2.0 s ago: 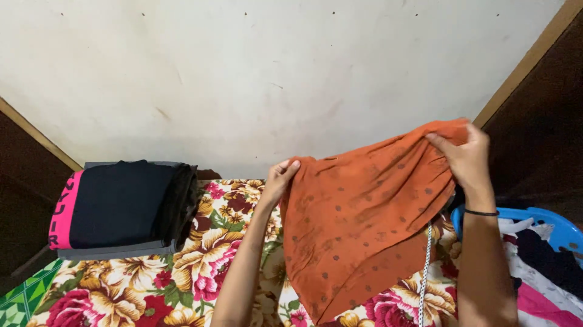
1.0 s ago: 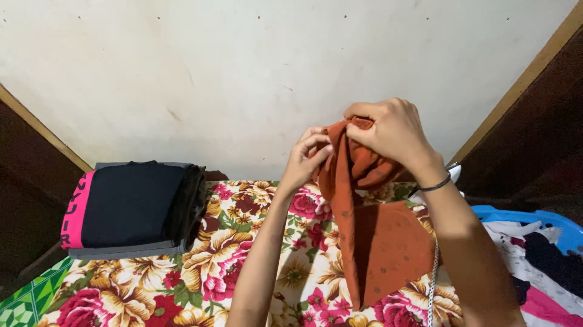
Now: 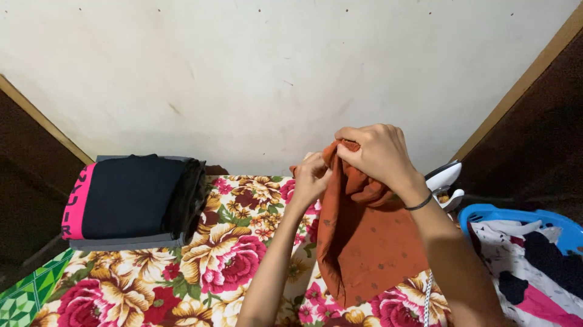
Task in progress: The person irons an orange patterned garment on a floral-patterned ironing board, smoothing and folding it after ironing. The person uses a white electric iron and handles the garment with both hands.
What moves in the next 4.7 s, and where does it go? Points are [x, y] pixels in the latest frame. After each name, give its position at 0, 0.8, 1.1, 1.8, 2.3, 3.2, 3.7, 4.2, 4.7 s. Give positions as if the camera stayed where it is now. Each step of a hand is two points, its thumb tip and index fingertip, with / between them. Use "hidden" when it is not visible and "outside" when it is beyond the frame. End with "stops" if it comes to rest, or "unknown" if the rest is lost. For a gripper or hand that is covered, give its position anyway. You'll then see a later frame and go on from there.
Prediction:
orange patterned pants: [364, 223] [327, 132] [360, 172] [413, 186] [350, 208] [281, 282] [293, 285] [295, 290] [304, 283]
left hand: [334, 168]/[328, 174] [299, 158]/[282, 135] [313, 211]/[308, 202] [329, 211]/[331, 203] [206, 232]/[187, 239] [135, 313]/[120, 322] [150, 317]/[159, 306] outside outside
right hand: [339, 142]/[341, 141] [345, 18]/[352, 29] [411, 64]/[407, 60] [513, 114]/[511, 108] [467, 147]/[464, 137] [405, 223]/[401, 216] [345, 226]/[329, 219] [340, 231]/[336, 233] [334, 219]/[334, 222]

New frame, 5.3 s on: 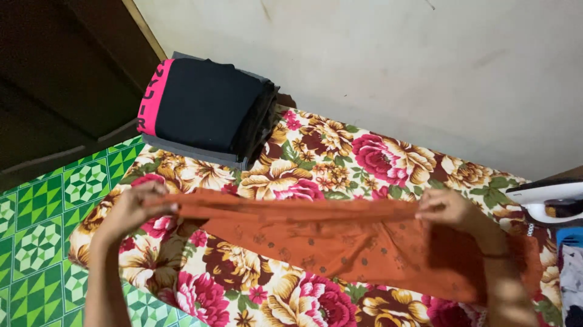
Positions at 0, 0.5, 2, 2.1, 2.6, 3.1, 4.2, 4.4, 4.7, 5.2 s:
orange patterned pants: [351, 241] [346, 232] [298, 221] [321, 215] [324, 204] [308, 182] [316, 178] [316, 188] [321, 208] [329, 213]
left hand: [173, 210]/[172, 207] [159, 204]/[159, 196] [102, 162]/[108, 160] [142, 155]/[142, 157] [129, 150]/[132, 148] [85, 104]/[85, 109] [120, 195]/[123, 191] [124, 209]/[122, 208] [118, 242]/[130, 243] [153, 235]/[144, 260]
right hand: [419, 219]/[420, 221] [434, 196]/[431, 196] [446, 173]/[444, 169] [413, 164]/[411, 163] [412, 167]/[409, 174] [460, 187]/[456, 177] [468, 229]/[460, 228] [467, 232]/[459, 220] [476, 259]/[471, 248] [385, 304]/[389, 273]

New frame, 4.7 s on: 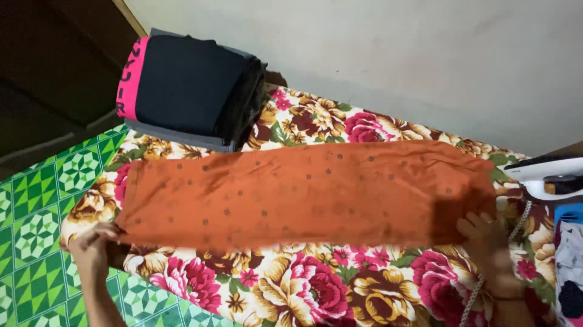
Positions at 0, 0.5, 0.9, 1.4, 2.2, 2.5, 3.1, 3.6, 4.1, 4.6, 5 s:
orange patterned pants: [310, 195] [317, 199] [322, 204] [322, 204] [314, 205] [305, 207] [308, 201] [309, 203] [396, 211] [387, 212] [381, 202]
left hand: [105, 236]/[118, 236] [141, 227]/[132, 252] [140, 225]/[131, 248] [124, 243]/[121, 250] [267, 245]/[261, 226] [296, 257]/[290, 244] [210, 238]/[203, 246] [133, 235]/[122, 239] [384, 217]/[399, 185] [315, 266]/[324, 228] [311, 259]/[330, 231]
right hand: [465, 241]/[461, 230] [373, 287]/[377, 258] [382, 285]/[381, 286] [391, 284]/[389, 289] [393, 228]/[386, 222] [407, 249]/[410, 251] [401, 248]/[404, 227] [352, 270]/[340, 235] [458, 205]/[391, 183] [452, 208]/[468, 170] [453, 209]/[448, 184]

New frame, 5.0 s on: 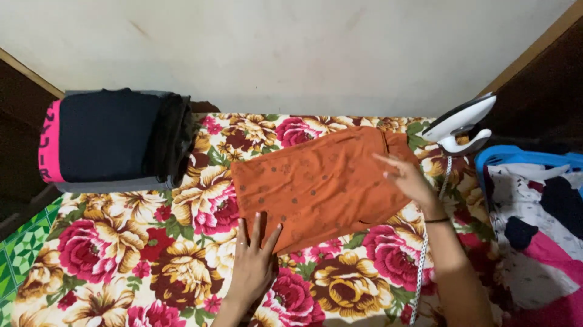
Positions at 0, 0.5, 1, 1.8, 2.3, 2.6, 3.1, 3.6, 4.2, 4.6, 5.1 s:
orange patterned pants: [319, 186] [327, 187] [324, 189] [326, 189] [328, 146] [330, 126] [315, 184] [301, 158] [308, 166] stops
left hand: [271, 256]/[279, 226] [264, 255]/[260, 235] [225, 192]/[220, 181] [234, 186]/[244, 156] [234, 115]/[274, 107] [275, 52]/[289, 63] [260, 237]/[263, 236] [260, 150]/[278, 157] [263, 145]/[262, 153] [249, 141]/[249, 141] [296, 151]/[284, 134]
right hand: [383, 175]/[374, 155] [356, 193]/[353, 191] [301, 240]/[278, 229] [314, 232]/[293, 215] [389, 91]/[357, 105] [393, 73]/[379, 63] [394, 230]/[366, 219] [351, 154]/[343, 155] [336, 134]/[346, 140] [343, 132]/[346, 137] [304, 149]/[316, 130]

